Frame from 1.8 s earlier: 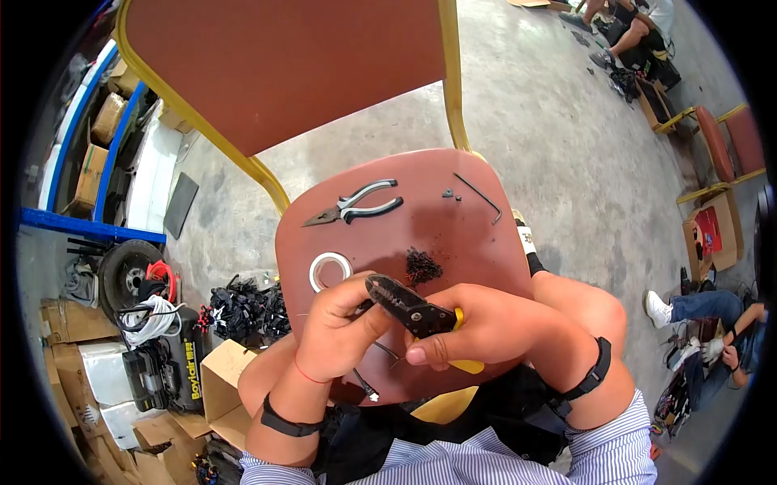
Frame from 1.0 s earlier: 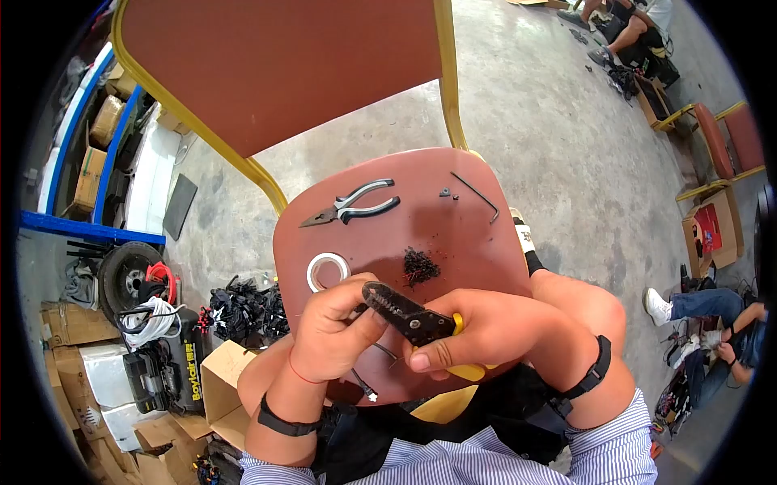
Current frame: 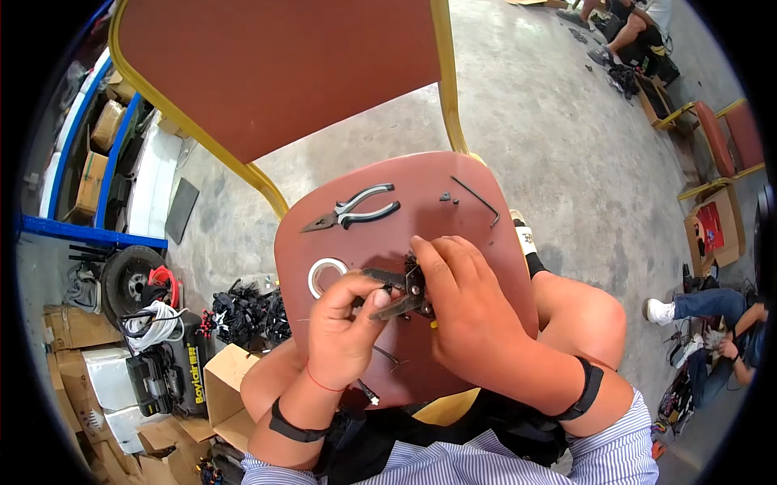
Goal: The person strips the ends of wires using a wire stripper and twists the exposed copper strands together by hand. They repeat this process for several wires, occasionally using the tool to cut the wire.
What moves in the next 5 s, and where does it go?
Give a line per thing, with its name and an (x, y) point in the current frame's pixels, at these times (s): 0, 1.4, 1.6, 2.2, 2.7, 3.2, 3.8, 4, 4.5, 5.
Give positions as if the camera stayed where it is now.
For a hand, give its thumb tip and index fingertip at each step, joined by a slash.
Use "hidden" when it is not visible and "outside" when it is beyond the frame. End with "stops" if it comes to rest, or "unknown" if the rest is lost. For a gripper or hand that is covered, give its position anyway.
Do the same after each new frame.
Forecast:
yellow-handled wire stripper: (414, 291) (415, 297) (414, 299) (409, 307) (404, 302) (410, 299) (413, 299) (411, 299) (409, 308) (411, 300)
left hand: (387, 296)/(391, 292) (390, 315)/(394, 301) (389, 318)/(393, 301) (387, 321)/(387, 310) (385, 312)/(380, 307) (389, 317)/(382, 306) (391, 315)/(384, 304) (390, 310)/(385, 303) (385, 309)/(382, 312) (390, 308)/(385, 307)
right hand: (437, 306)/(422, 243) (435, 303)/(428, 250) (434, 301)/(428, 257) (432, 301)/(434, 286) (432, 297)/(429, 272) (432, 300)/(427, 255) (434, 302)/(429, 254) (434, 301)/(429, 260) (436, 301)/(440, 289) (437, 295)/(430, 248)

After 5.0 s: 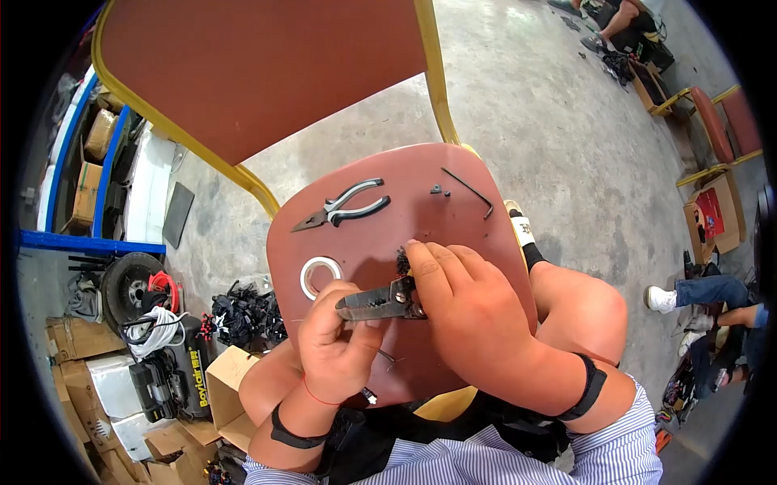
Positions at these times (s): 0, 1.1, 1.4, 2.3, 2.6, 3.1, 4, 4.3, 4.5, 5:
right hand: (427, 292)/(416, 244) (426, 296)/(422, 249) (427, 297)/(423, 258) (431, 296)/(431, 278) (433, 295)/(425, 250) (429, 297)/(425, 265) (427, 290)/(426, 261) (426, 292)/(423, 258) (428, 292)/(429, 269) (435, 295)/(440, 285)

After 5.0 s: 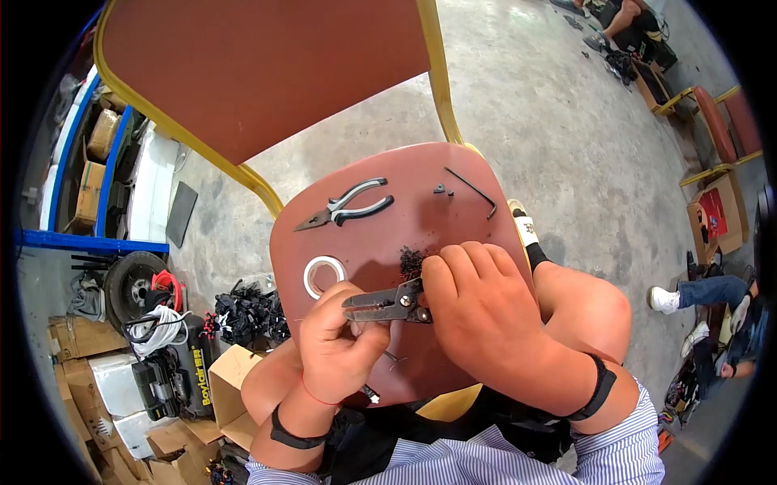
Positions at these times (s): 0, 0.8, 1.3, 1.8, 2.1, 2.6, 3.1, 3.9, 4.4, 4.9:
yellow-handled wire stripper: (404, 302) (402, 295) (401, 302) (403, 300) (400, 300) (403, 285) (405, 288) (409, 287) (420, 261) (515, 168)
short black wire piece: hidden (377, 304) (378, 313) (372, 308) (372, 299) (372, 286) (378, 285) (354, 308) (390, 289) (415, 247)
left hand: (380, 320)/(383, 313) (379, 303)/(381, 300) (368, 320)/(388, 296) (366, 313)/(379, 304) (365, 312)/(370, 308) (376, 292)/(376, 290) (378, 288)/(380, 287) (387, 304)/(389, 296) (390, 296)/(389, 293) (409, 248)/(404, 250)
right hand: (437, 295)/(443, 284) (436, 290)/(404, 247) (429, 296)/(400, 254) (424, 288)/(431, 278) (425, 301)/(427, 289) (425, 300)/(427, 282) (426, 302)/(429, 287) (436, 287)/(432, 251) (460, 278)/(436, 230) (526, 186)/(513, 154)

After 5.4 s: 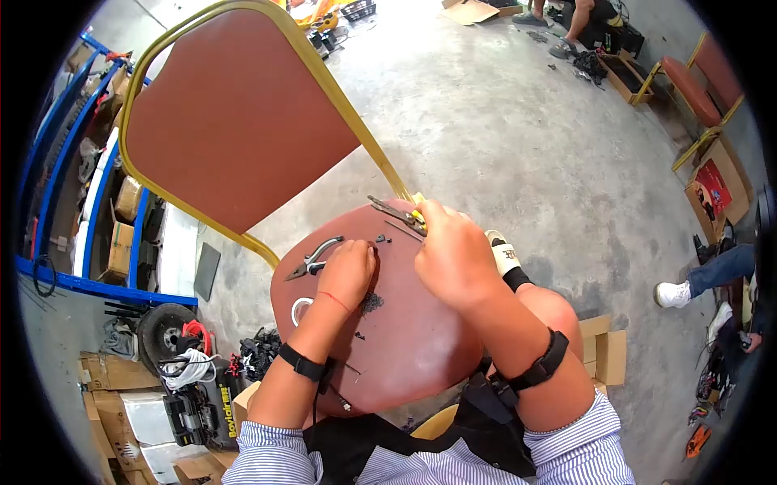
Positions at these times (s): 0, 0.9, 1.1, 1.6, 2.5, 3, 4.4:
yellow-handled wire stripper: (409, 218) (381, 260) (370, 264) (339, 289) (349, 287) (332, 317) (345, 284)
short black wire piece: hidden (318, 301) (323, 297) (323, 304) (321, 307) (310, 318) (304, 319)
left hand: (369, 251)/(366, 252) (314, 307)/(324, 288) (319, 302)/(329, 286) (314, 306)/(333, 301) (314, 313)/(319, 302) (305, 315)/(316, 320) (310, 322)/(307, 319)
right hand: (429, 239)/(426, 222) (388, 281)/(380, 267) (367, 286)/(361, 274) (326, 300)/(323, 281) (327, 304)/(331, 284) (328, 329)/(304, 307) (323, 305)/(321, 291)

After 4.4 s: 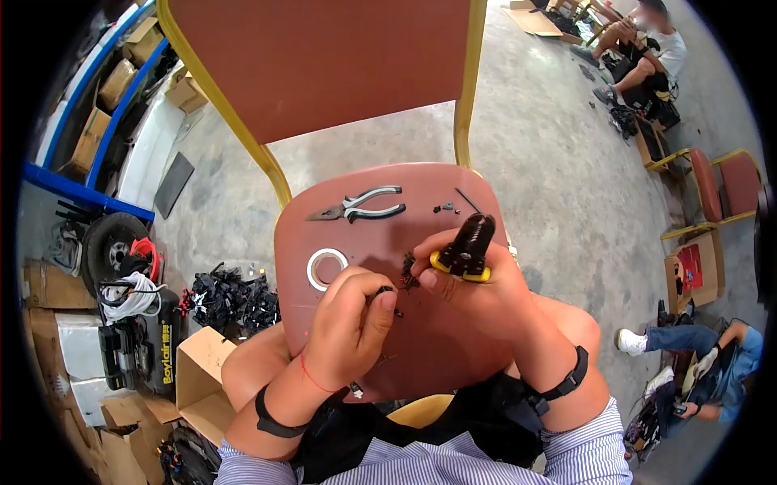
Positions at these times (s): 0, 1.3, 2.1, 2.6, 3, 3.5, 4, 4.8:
yellow-handled wire stripper: (464, 256) (427, 273) (433, 263) (441, 258) (451, 251) (456, 250) (450, 254) (419, 278)
short black wire piece: (385, 290) (366, 283) (362, 282) (390, 277) (399, 287) (407, 277) (406, 281) (389, 276)
left hand: (396, 295)/(388, 289) (364, 276)/(375, 279) (363, 279)/(368, 281) (387, 281)/(393, 260) (402, 298)/(402, 261) (396, 296)/(400, 274) (396, 296)/(401, 280) (381, 284)/(392, 270)
right hand: (423, 277)/(418, 256) (410, 307)/(395, 288) (407, 293)/(397, 274) (405, 282)/(402, 268) (409, 279)/(409, 261) (413, 276)/(419, 260) (413, 278)/(417, 262) (433, 292)/(418, 230)

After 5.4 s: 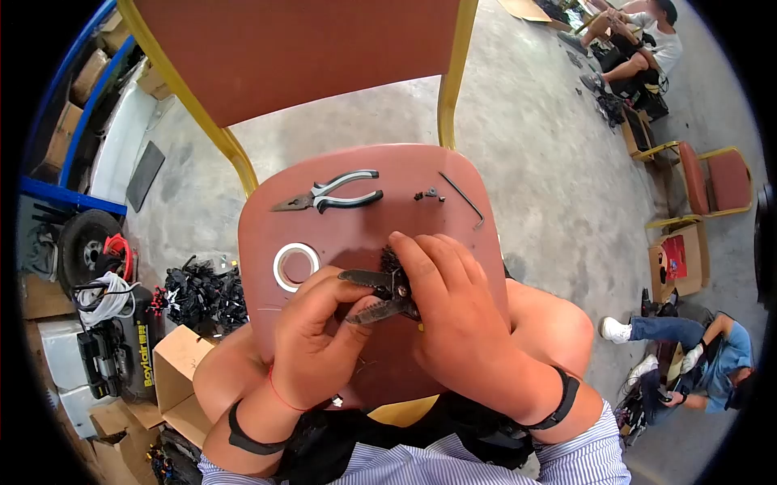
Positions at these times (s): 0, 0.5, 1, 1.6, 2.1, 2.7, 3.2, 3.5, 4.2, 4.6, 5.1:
left hand: (375, 306)/(372, 294) (368, 312)/(371, 294) (361, 316)/(365, 302) (374, 309)/(372, 298) (378, 311)/(378, 293) (375, 314)/(371, 292) (380, 314)/(372, 290) (374, 311)/(369, 291) (359, 316)/(369, 296) (366, 310)/(369, 296) (367, 313)/(367, 301)
right hand: (405, 307)/(401, 238) (409, 306)/(399, 247) (412, 303)/(405, 286) (418, 297)/(413, 275) (427, 287)/(420, 240) (423, 301)/(420, 243) (432, 307)/(416, 234) (423, 311)/(414, 235) (424, 315)/(407, 244) (425, 312)/(409, 258) (409, 311)/(411, 291)

